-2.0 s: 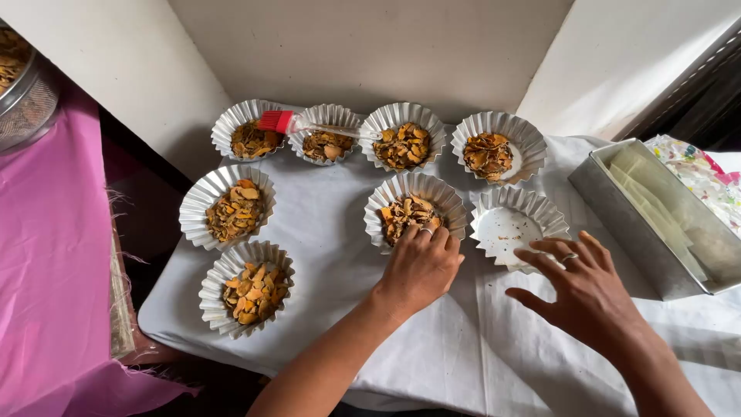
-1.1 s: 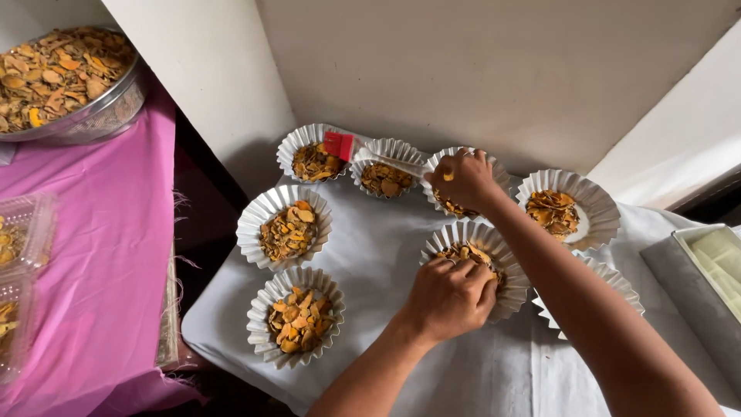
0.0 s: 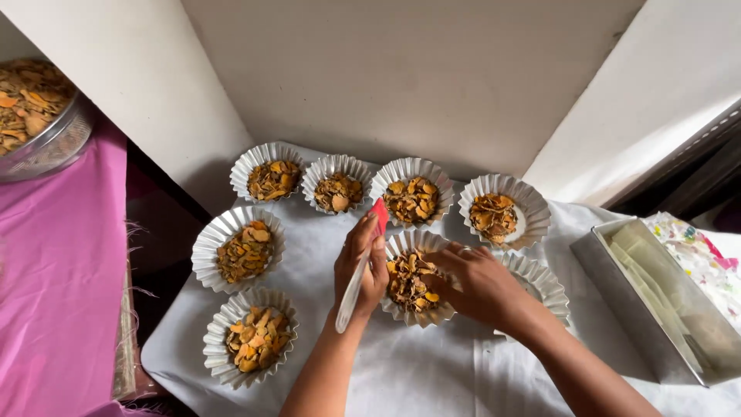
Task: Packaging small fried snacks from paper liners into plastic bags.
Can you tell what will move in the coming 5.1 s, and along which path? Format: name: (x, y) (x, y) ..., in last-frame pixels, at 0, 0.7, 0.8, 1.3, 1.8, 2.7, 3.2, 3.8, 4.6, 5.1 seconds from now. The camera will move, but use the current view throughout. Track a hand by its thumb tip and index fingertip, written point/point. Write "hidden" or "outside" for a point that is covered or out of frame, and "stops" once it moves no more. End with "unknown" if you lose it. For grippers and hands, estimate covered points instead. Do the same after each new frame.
red silicone brush with clear handle: (365, 257) (365, 266) (363, 267) (352, 269) (369, 272) (358, 265) (350, 269) (364, 269) (350, 275) (376, 268)
left hand: (379, 240)/(376, 217) (385, 248)/(385, 225) (383, 249)/(385, 227) (380, 258)/(384, 237) (396, 260)/(404, 242) (390, 251)/(395, 236) (381, 259)/(388, 247) (393, 261)/(397, 245) (381, 263)/(389, 250) (403, 263)/(408, 253)
right hand: (429, 280)/(426, 261) (425, 261)/(421, 253) (427, 258)/(421, 249) (436, 252)/(425, 243) (443, 251)/(427, 242) (436, 290)/(441, 279) (438, 266)/(436, 259) (495, 272)/(500, 259) (434, 258)/(430, 253) (444, 260)/(439, 254)

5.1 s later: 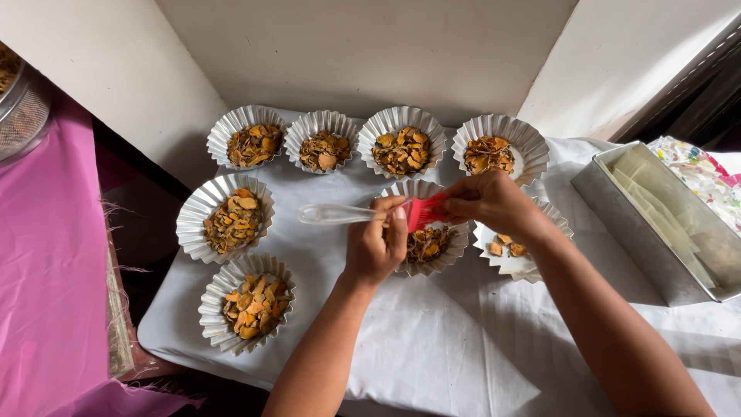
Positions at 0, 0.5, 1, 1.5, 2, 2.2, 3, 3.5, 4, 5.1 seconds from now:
red silicone brush with clear handle: (373, 214) (345, 210) (340, 214) (361, 237) (356, 216) (340, 215) (357, 219) (355, 213) (341, 213) (361, 213)
left hand: (401, 213)/(406, 203) (378, 204)/(384, 193) (375, 208)/(383, 197) (397, 223)/(408, 212) (389, 211)/(391, 199) (374, 202)/(381, 193) (386, 212)/(394, 202) (389, 209)/(394, 195) (375, 202)/(379, 190) (393, 212)/(400, 203)
right hand: (445, 207)/(438, 203) (459, 223)/(450, 216) (430, 224)/(424, 219) (436, 211)/(433, 207) (520, 227)/(535, 229) (448, 223)/(445, 211) (443, 206)/(439, 207) (529, 219)/(527, 219) (403, 259)/(411, 226) (447, 211)/(443, 208)

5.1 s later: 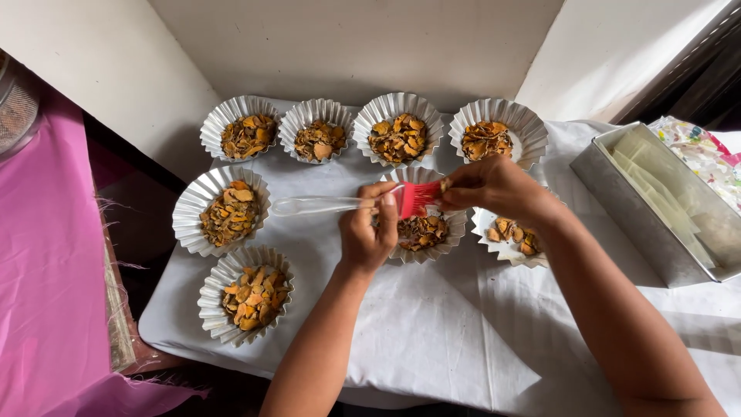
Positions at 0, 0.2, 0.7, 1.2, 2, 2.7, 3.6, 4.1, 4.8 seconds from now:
red silicone brush with clear handle: (357, 203) (343, 199) (341, 198) (356, 208) (351, 199) (336, 200) (356, 213) (333, 208) (335, 210)
left hand: (388, 201)/(396, 192) (378, 195)/(383, 181) (374, 193)/(380, 183) (396, 199)/(396, 187) (387, 194)/(386, 182) (371, 185)/(373, 176) (394, 204)/(395, 191) (368, 188)/(370, 177) (374, 195)/(377, 184)
right hand: (444, 198)/(440, 196) (509, 206)/(528, 214) (421, 243)/(432, 232) (433, 194)/(430, 189) (529, 218)/(543, 218) (420, 222)/(420, 213) (499, 200)/(491, 194) (441, 222)/(433, 205) (429, 193)/(424, 194)

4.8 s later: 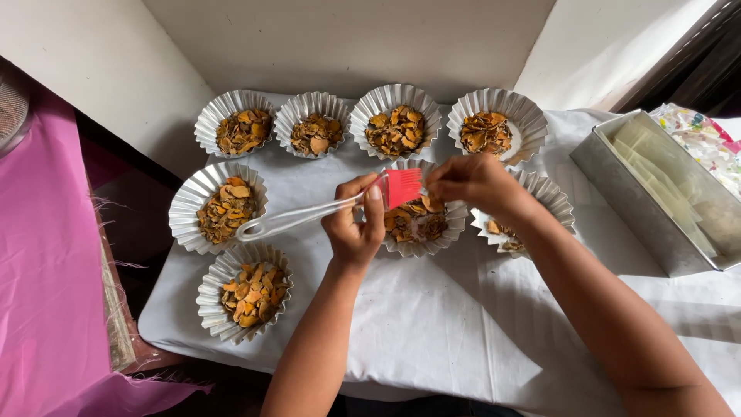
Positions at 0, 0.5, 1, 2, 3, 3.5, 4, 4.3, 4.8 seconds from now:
red silicone brush with clear handle: (333, 206) (362, 211) (340, 199) (335, 199) (351, 199) (335, 197) (348, 204) (359, 199) (339, 199)
pinch of orange-brown snack chips: hidden hidden hidden hidden hidden hidden (437, 183) (447, 166) hidden
left hand: (373, 190)/(376, 178) (401, 199)/(402, 187) (375, 185)/(373, 172) (372, 183)/(372, 171) (388, 188)/(387, 174) (369, 177)/(370, 168) (385, 188)/(388, 176) (395, 189)/(396, 179) (374, 178)/(373, 167)
right hand: (428, 187)/(424, 188) (440, 175)/(435, 172) (500, 178)/(493, 179) (438, 201)/(430, 179) (531, 195)/(517, 191) (430, 210)/(430, 208) (439, 192)/(435, 191) (458, 181)/(449, 180) (484, 198)/(471, 189)

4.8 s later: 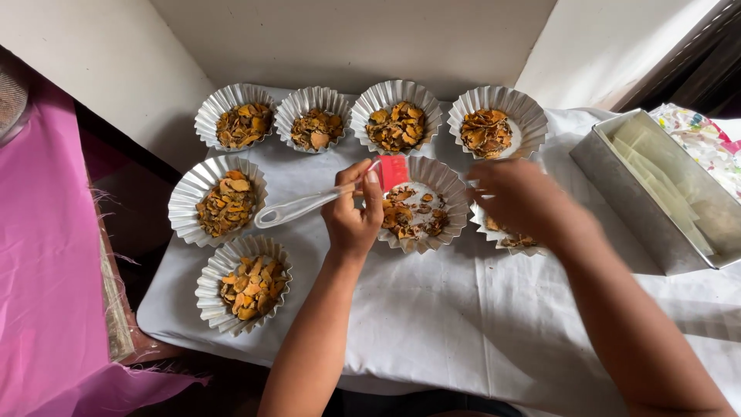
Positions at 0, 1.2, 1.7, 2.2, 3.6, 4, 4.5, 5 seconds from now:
red silicone brush with clear handle: (335, 195) (340, 206) (364, 191) (343, 183) (350, 191) (348, 186) (341, 185) (337, 185)
pinch of orange-brown snack chips: hidden hidden hidden hidden (457, 168) (543, 221) stops
left hand: (370, 174)/(370, 162) (380, 186)/(383, 175) (396, 187)/(398, 182) (375, 180)/(376, 173) (386, 182)/(388, 173) (383, 179)/(382, 167) (376, 172)/(376, 162) (372, 173)/(372, 163)
right hand: (481, 194)/(468, 185) (436, 180)/(432, 183) (444, 179)/(440, 180) (501, 196)/(514, 196) (465, 181)/(461, 174) (539, 207)/(546, 208) (458, 200)/(461, 194) (423, 205)/(423, 202)

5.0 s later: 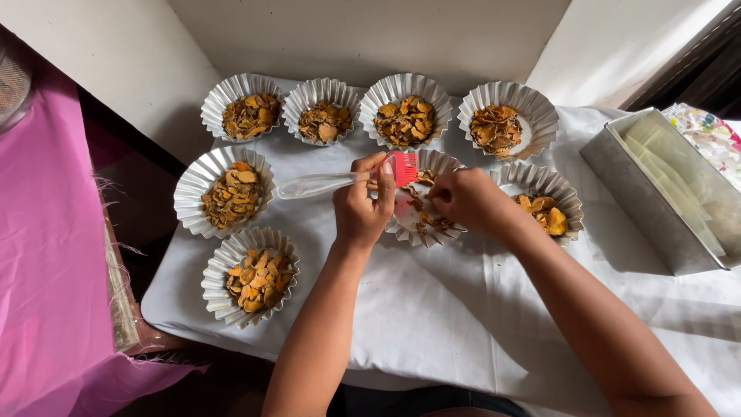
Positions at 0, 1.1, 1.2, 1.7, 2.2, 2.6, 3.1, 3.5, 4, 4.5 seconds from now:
red silicone brush with clear handle: (350, 178) (360, 178) (380, 179) (405, 187) (359, 171) (336, 174) (332, 184) (343, 182) (348, 176) (339, 176)
left hand: (386, 167)/(386, 157) (395, 176)/(398, 163) (416, 187)/(423, 181) (428, 195)/(428, 195) (395, 174)/(398, 171) (372, 161)/(375, 156) (370, 169)/(375, 160) (380, 169)/(385, 161) (383, 170)/(384, 162) (376, 164)/(379, 159)
right hand: (433, 202)/(433, 199) (543, 202)/(535, 204) (543, 200)/(532, 200) (518, 200)/(515, 196) (453, 189)/(450, 180) (407, 198)/(411, 189) (422, 185)/(420, 175) (431, 169)/(428, 166) (549, 203)/(537, 193) (431, 220)/(427, 214)

